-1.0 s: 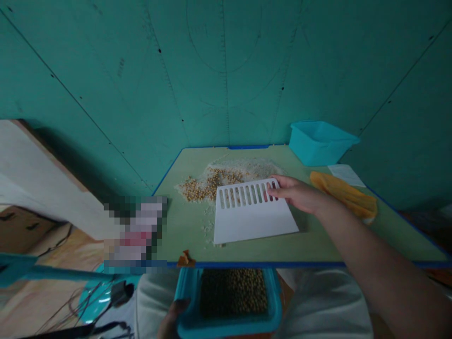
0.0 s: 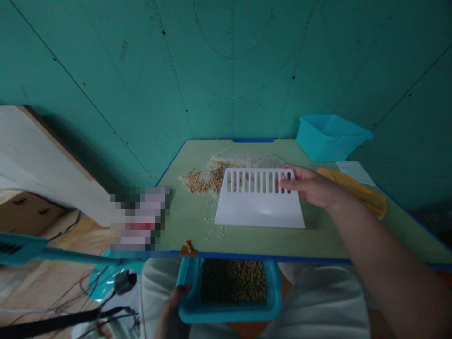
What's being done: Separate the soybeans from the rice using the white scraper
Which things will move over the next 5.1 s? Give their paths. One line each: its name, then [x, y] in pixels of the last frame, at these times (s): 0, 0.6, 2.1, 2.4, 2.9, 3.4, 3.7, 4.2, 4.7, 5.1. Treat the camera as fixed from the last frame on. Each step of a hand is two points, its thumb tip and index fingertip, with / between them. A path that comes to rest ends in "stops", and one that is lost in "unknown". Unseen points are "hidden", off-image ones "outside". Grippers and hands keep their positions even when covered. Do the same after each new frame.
white slotted scraper: [260, 198] [264, 184] [262, 195] [263, 200] [261, 198] [262, 203] [265, 215] [272, 184] [275, 193] [275, 202]
teal tub of beans: [230, 287] [229, 287] [232, 287] [232, 287] [244, 288] [242, 287] stops
left hand: [190, 281]/[192, 267] [190, 281]/[192, 269] [193, 283]/[196, 271] [195, 286]/[196, 276] [203, 281]/[209, 267] [202, 281]/[208, 267] [202, 281]/[206, 268] [202, 279]/[205, 271] stops
right hand: [277, 185]/[277, 178] [278, 176]/[281, 169] [279, 186]/[275, 177] [278, 189]/[275, 181] [278, 188]/[276, 181] [279, 192]/[274, 182] [282, 202]/[279, 192] [285, 170]/[286, 165] [285, 178]/[284, 171] [284, 184]/[281, 176]

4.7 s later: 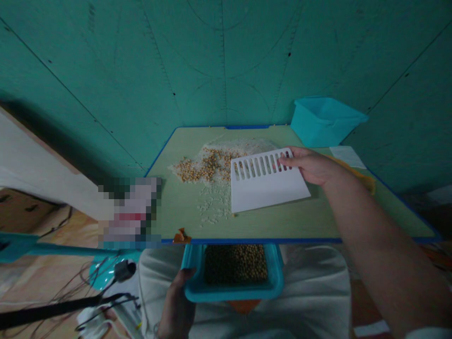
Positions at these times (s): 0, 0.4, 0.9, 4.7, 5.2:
white slotted scraper: [267, 179] [267, 188] [261, 185] [253, 164] [251, 152]
pile of soybeans and rice: [218, 162] [218, 162] [218, 162] [213, 163] [209, 165]
right hand: [277, 163]/[276, 157] [277, 170]/[273, 162] [276, 167]/[273, 159] [277, 153]/[270, 156] [271, 149]/[274, 148]

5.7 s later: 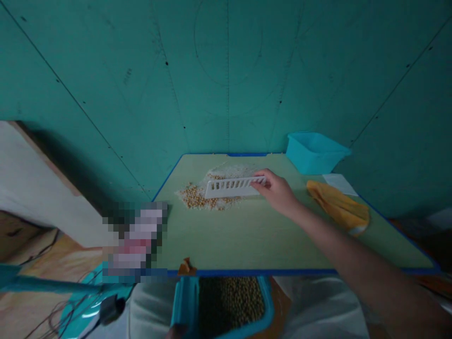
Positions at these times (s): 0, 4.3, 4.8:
white slotted scraper: [235, 187] [237, 216] [240, 218]
teal tub of beans: [222, 305] [234, 310] [239, 307]
pile of soybeans and rice: [219, 195] [228, 184] [228, 184]
left hand: [184, 315]/[177, 298] [200, 308]/[203, 296] [202, 302]/[200, 293]
right hand: [252, 184]/[253, 179] [256, 212]/[253, 214] [257, 212]/[255, 214]

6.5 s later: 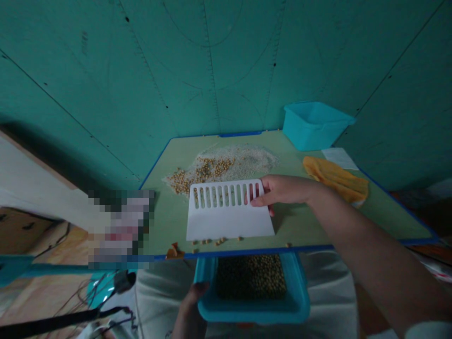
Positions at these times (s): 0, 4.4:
white slotted scraper: [229, 209] [254, 165]
pile of soybeans and rice: [213, 168] [206, 175]
right hand: [252, 210]/[248, 207] [267, 144]/[269, 146]

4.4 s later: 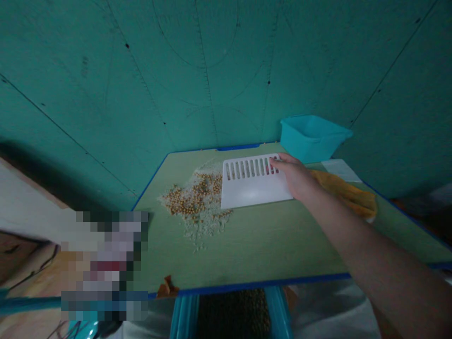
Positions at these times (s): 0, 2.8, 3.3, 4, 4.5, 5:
white slotted scraper: [255, 181] [236, 206] [235, 210] [234, 215] [234, 213] [234, 220]
right hand: [267, 159]/[269, 160] [249, 180]/[249, 179] [246, 183]/[247, 183] [244, 186]/[246, 187] [245, 185]/[247, 186] [243, 189]/[245, 190]

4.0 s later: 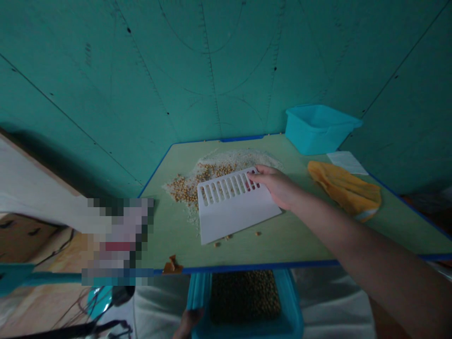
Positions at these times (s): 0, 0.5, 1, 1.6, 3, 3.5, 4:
white slotted scraper: [234, 203] [235, 201] [234, 208] [234, 211] [290, 215] [282, 245] [280, 238]
right hand: [246, 175]/[247, 176] [246, 175]/[248, 176] [244, 178]/[246, 179] [242, 180]/[247, 182] [313, 194]/[314, 191] [309, 221]/[308, 215] [311, 216]/[308, 210]

